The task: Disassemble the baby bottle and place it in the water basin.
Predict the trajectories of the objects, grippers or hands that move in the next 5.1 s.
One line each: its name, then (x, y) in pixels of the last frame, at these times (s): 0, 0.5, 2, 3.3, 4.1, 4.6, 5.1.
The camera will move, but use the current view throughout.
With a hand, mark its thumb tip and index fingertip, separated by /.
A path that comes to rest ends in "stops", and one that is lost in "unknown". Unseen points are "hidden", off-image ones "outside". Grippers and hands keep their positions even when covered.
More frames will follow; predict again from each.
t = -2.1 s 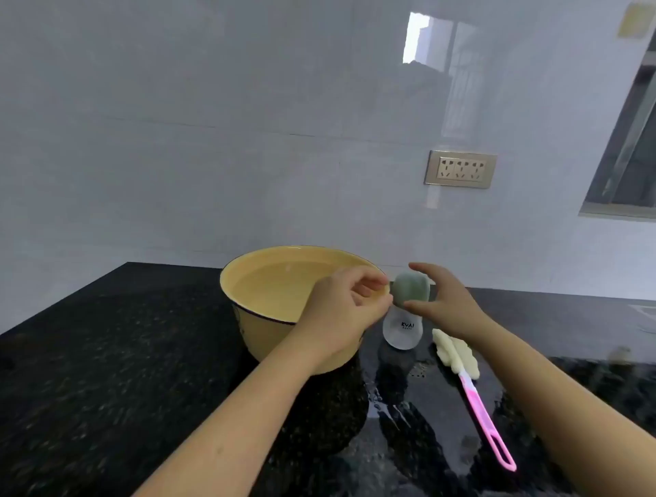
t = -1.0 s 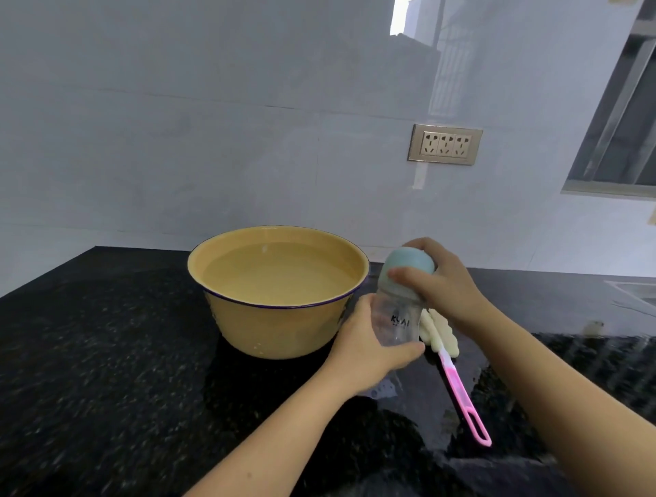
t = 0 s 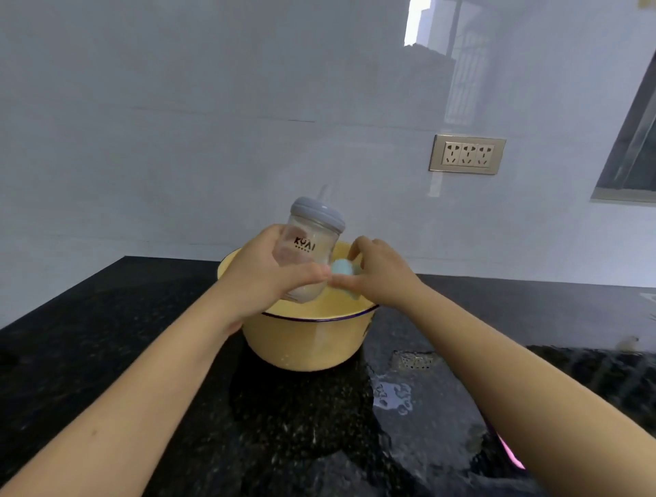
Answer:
clear baby bottle body: (305, 258) (293, 255) (293, 265) (290, 264) (291, 257) (282, 256) (287, 265)
pale green bottle cap: (342, 272) (324, 272) stops
pale gray bottle collar ring: (318, 214) (309, 225) (315, 238) (327, 300) stops
clear silicone nipple: (323, 195) (320, 211) (332, 230) (322, 239) (323, 233) (342, 220) (335, 275)
left hand: (333, 269)/(314, 231) (311, 271)/(298, 228) (312, 275)/(313, 243) (309, 280)/(308, 250) (314, 266)/(306, 245) (302, 258)/(291, 245) (308, 273)/(297, 260)
right hand: (326, 277)/(350, 255) (327, 277)/(340, 291) (311, 252)/(311, 208) (331, 253)/(326, 263) (328, 220)/(328, 230) (351, 211)/(353, 222) (346, 275)/(342, 267)

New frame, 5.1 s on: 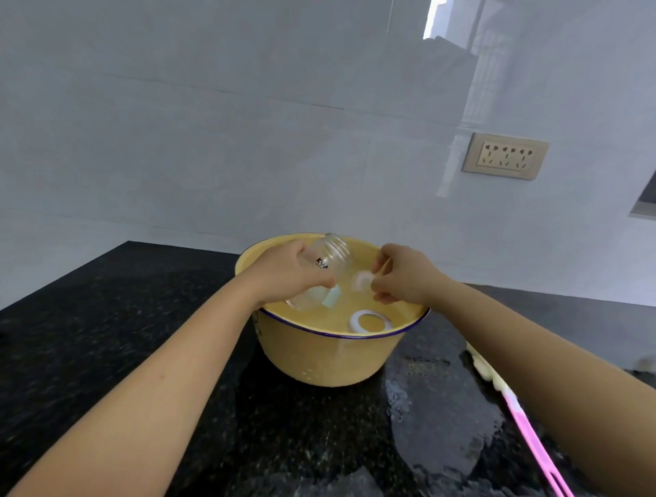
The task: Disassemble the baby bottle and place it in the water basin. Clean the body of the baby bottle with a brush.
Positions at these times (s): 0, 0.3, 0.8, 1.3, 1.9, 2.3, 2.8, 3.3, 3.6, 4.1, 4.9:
clear baby bottle body: (318, 268) (321, 278) (319, 294) (312, 302) (320, 274) (315, 276) (324, 265) (302, 283) (303, 282) (301, 282) (312, 257)
sponge brush with pink handle: (518, 413) (518, 413) (518, 413) (518, 413) (518, 413) (518, 413) (518, 413) (499, 331) (411, 246) (406, 270) (409, 245)
left hand: (340, 279)/(323, 262) (335, 295)/(317, 272) (332, 308)/(310, 299) (325, 329)/(314, 294) (334, 294)/(325, 262) (304, 281)/(335, 252) (315, 284)/(321, 244) (317, 293)/(292, 293) (315, 297)/(288, 289) (317, 295)/(293, 282) (323, 278)/(318, 239)
right hand: (376, 282)/(372, 272) (372, 290)/(344, 276) (371, 292)/(362, 283) (362, 300)/(374, 294) (389, 262)/(393, 275) (437, 262)/(438, 285) (467, 355)/(446, 329) (447, 258)/(446, 238) (392, 244)/(368, 234) (389, 275)/(374, 256) (385, 249)/(365, 240)

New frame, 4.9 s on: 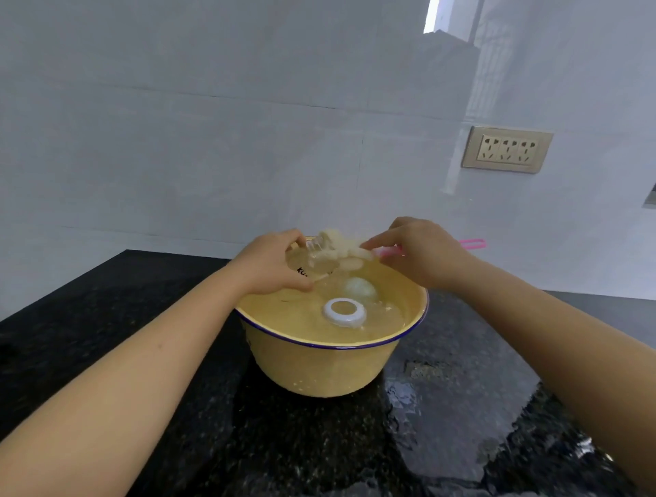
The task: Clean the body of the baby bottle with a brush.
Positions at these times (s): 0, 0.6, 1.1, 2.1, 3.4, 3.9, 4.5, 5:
clear baby bottle body: (303, 262) (296, 279) (296, 286) (294, 305) (295, 294) (297, 296) (297, 296) (304, 297)
sponge brush with pink handle: (390, 251) (342, 278) (336, 264) (343, 319) (326, 299) (329, 292) (328, 292) (337, 287)
left hand: (314, 284)/(309, 244) (308, 306)/(313, 262) (307, 311)/(313, 274) (291, 324)/(316, 297) (301, 318)/(315, 286) (300, 319)/(313, 290) (301, 320)/(314, 288) (308, 321)/(318, 288)
right hand: (377, 252)/(357, 243) (352, 276)/(317, 268) (363, 260)/(343, 270) (328, 315)/(345, 335) (322, 290)/(339, 298) (323, 282)/(336, 284) (322, 282)/(333, 281) (335, 282)/(341, 266)

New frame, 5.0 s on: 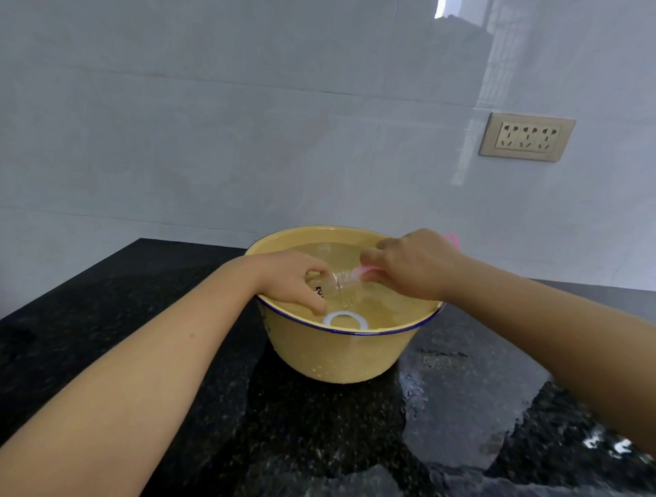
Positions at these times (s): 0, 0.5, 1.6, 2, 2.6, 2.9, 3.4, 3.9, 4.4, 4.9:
clear baby bottle body: (321, 285) (314, 284) (319, 244) (327, 272) (324, 281) (322, 272) (324, 271) (328, 276) (349, 275) (353, 274)
sponge brush with pink handle: (366, 272) (414, 271) (437, 246) (408, 261) (359, 267) (394, 273) (358, 251) (377, 257) (389, 245) (393, 244)
left hand: (326, 308)/(334, 276) (316, 300)/(326, 267) (299, 240)/(317, 216) (343, 290)/(320, 282) (339, 297)/(326, 289) (342, 283)/(317, 281) (352, 281)/(338, 278) (326, 292)/(325, 256) (306, 281)/(363, 249) (318, 276)/(369, 248)
right hand: (353, 269)/(359, 254) (392, 267)/(397, 265) (438, 228)/(394, 208) (405, 247)/(374, 222) (355, 263)/(324, 258) (388, 262)/(357, 252) (357, 241)/(326, 230) (387, 244)/(354, 244) (379, 256)/(397, 251) (384, 254)/(403, 243)

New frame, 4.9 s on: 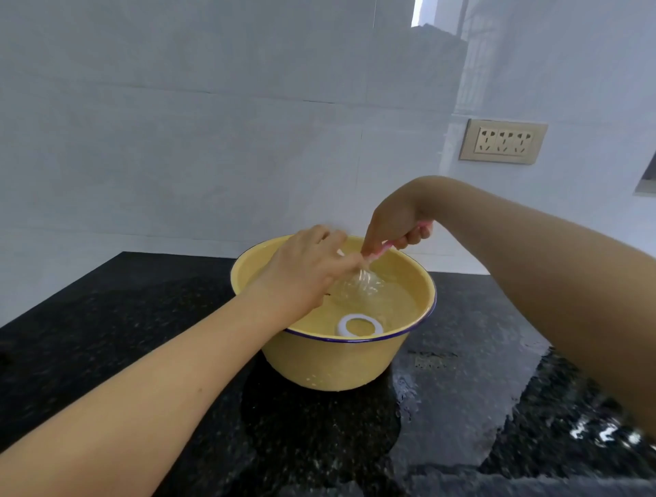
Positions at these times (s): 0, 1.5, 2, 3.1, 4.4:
clear baby bottle body: (343, 281) (341, 249) (348, 241) (311, 237) (318, 249)
sponge brush with pink handle: (381, 249) (398, 221) (395, 242) (400, 245) (359, 226)
left hand: (309, 284)/(358, 254) (356, 219)/(361, 243) (364, 235)/(359, 224) (318, 205)/(327, 231) (313, 216)/(331, 242)
right hand: (373, 259)/(391, 248) (407, 217)/(381, 188) (386, 230)/(370, 214) (389, 224)/(366, 206) (364, 244)/(330, 218)

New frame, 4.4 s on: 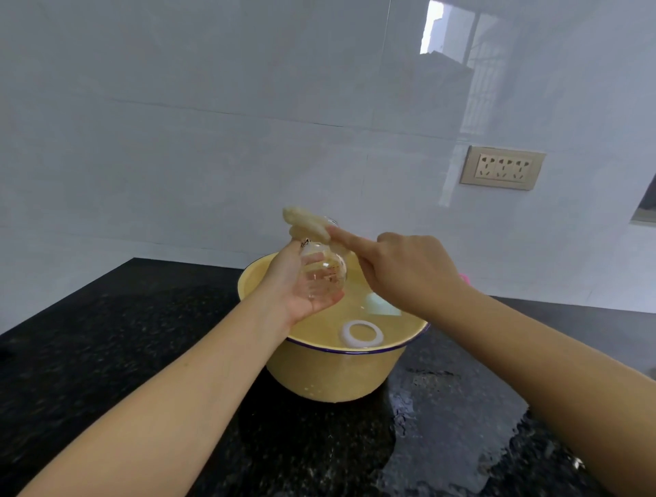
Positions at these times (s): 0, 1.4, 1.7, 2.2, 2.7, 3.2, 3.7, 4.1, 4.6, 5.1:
clear baby bottle body: (322, 264) (314, 256) (311, 261) (326, 255) (307, 260) (329, 250) (317, 259) (321, 262) (326, 256) (313, 261)
sponge brush with pink handle: (361, 244) (361, 257) (357, 262) (359, 238) (368, 269) (379, 239) (371, 262) (373, 250) (369, 245) (370, 255)
left hand: (318, 233)/(334, 258) (312, 227)/(326, 246) (306, 231)/(325, 238) (330, 220)/(342, 242) (306, 227)/(324, 237) (311, 209)/(353, 251) (316, 227)/(328, 237) (304, 217)/(332, 253) (327, 231)/(334, 249) (307, 226)/(323, 248)
right hand: (365, 261)/(334, 236) (368, 257)/(341, 223) (360, 262)/(331, 228) (360, 231)/(338, 195) (365, 276)/(336, 254) (377, 245)/(354, 222) (379, 269)/(352, 239) (371, 257)/(346, 232) (368, 262)/(347, 230) (369, 269)/(343, 238)

